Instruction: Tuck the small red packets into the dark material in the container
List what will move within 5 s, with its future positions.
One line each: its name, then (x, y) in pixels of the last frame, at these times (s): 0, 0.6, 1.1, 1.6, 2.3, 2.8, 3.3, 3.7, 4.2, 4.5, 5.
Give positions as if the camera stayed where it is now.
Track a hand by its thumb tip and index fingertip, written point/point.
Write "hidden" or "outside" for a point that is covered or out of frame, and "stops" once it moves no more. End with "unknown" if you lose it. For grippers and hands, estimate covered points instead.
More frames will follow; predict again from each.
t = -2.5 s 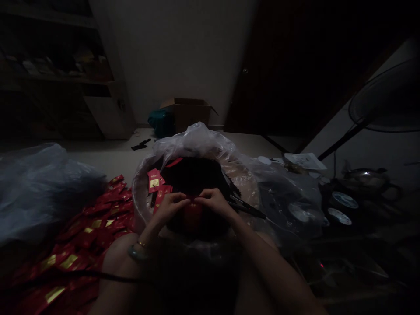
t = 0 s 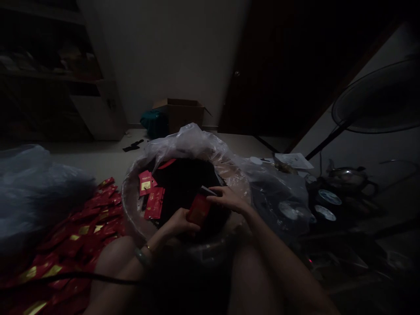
red foil packet: (199, 211) (199, 214) (196, 219) (195, 223) (194, 218) (203, 202) hidden hidden hidden hidden hidden
red foil packet: (154, 203) (154, 203) (154, 203) (154, 203) (154, 203) (154, 203) (155, 205) (177, 193) (181, 208) (181, 208) (182, 211)
black handheld heat sealer: (220, 198) (220, 200) (212, 204) (210, 206) (237, 205) stops
left hand: (200, 231)/(198, 224) (202, 231)/(200, 223) (203, 208)/(202, 205) (204, 209)/(201, 207) (195, 200)/(193, 210) (176, 195)/(180, 200) (154, 205)/(155, 201) (172, 202)/(172, 203) (180, 200)/(182, 199) (181, 200)/(184, 199) (182, 201)/(184, 203)
right hand: (205, 198)/(204, 190) (204, 198)/(202, 193) (200, 205)/(198, 200) (198, 207)/(195, 204) (209, 202)/(208, 196) (203, 187)/(204, 192) (172, 191)/(173, 187) (184, 189)/(187, 177) (189, 197)/(182, 186) (186, 199)/(186, 200) (185, 213)/(185, 212)

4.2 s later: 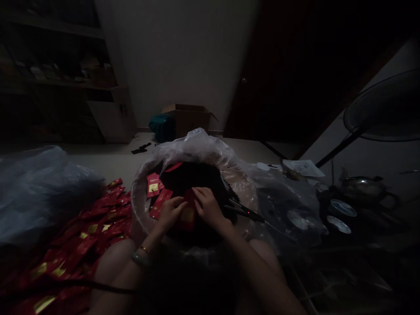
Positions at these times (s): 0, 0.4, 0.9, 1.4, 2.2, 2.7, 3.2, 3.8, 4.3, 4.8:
red foil packet: (188, 211) (189, 210) (190, 214) (193, 215) (195, 214) (169, 197) (164, 195) (170, 196) (180, 198) (180, 197)
left hand: (187, 203)/(189, 201) (189, 203)/(191, 202) (189, 203)/(191, 206) (191, 208)/(193, 210) (191, 217)/(195, 206) (175, 199)/(169, 191) (171, 193)/(162, 187) (175, 198)/(170, 190) (185, 202)/(181, 192) (187, 199)/(180, 191)
right hand: (196, 200)/(190, 189) (193, 201)/(193, 203) (192, 216)/(192, 215) (188, 221)/(191, 229) (196, 201)/(191, 213) (187, 188)/(195, 176) (170, 240)/(171, 221) (187, 215)/(184, 207) (186, 181)/(187, 178) (190, 183)/(185, 180)

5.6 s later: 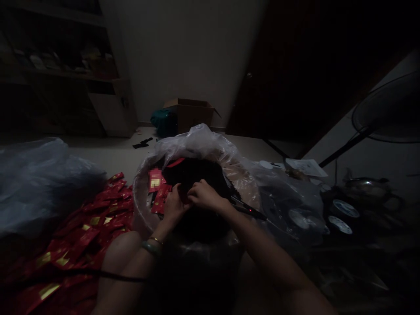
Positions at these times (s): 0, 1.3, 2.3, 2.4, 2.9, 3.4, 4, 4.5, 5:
red foil packet: (184, 196) (179, 198) (183, 199) (182, 202) (188, 200) (193, 203) stops
left hand: (190, 201)/(181, 185) (183, 201)/(180, 193) (187, 205)/(184, 194) (188, 209)/(185, 201) (196, 208)/(194, 199) (200, 220)/(199, 205) (200, 224)/(201, 209) (201, 218)/(202, 201) (201, 216)/(198, 204)
right hand: (189, 195)/(188, 198) (189, 234)/(182, 226) (183, 207)/(182, 199) (184, 206)/(183, 204) (196, 196)/(195, 189) (194, 201)/(192, 198) (199, 217)/(193, 207) (202, 214)/(194, 210) (204, 208)/(199, 205)

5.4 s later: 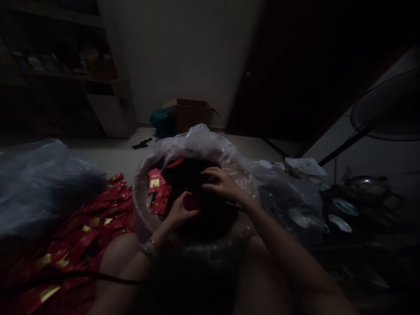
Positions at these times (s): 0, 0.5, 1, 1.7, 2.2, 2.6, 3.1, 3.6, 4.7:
red foil packet: (192, 203) (190, 217) (193, 218) (198, 213) (202, 210) (205, 214) (203, 216) (204, 217) (202, 221)
black handheld heat sealer: (239, 206) (239, 206) (239, 206) (239, 206) (242, 199) (225, 204) (222, 204) (223, 206) (225, 209)
left hand: (200, 210)/(195, 197) (197, 208)/(195, 205) (196, 199)/(194, 200) (208, 211)/(204, 207) (210, 211)/(206, 206) (214, 217)/(211, 213) (213, 218)/(211, 213) (213, 218)/(210, 213) (204, 202)/(205, 200)
right hand: (202, 188)/(199, 178) (196, 208)/(196, 208) (195, 202)/(199, 202) (205, 196)/(206, 195) (237, 206)/(236, 196) (214, 209)/(211, 200) (213, 207)/(211, 201) (214, 210)/(210, 204) (208, 209)/(206, 206)

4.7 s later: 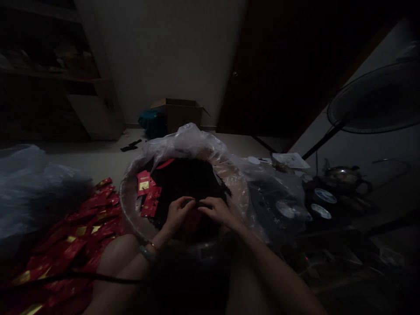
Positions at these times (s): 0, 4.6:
black handheld heat sealer: (211, 207) (240, 212)
left hand: (194, 201)/(195, 200) (196, 231)/(203, 228)
right hand: (198, 208)/(196, 205) outside/(231, 245)

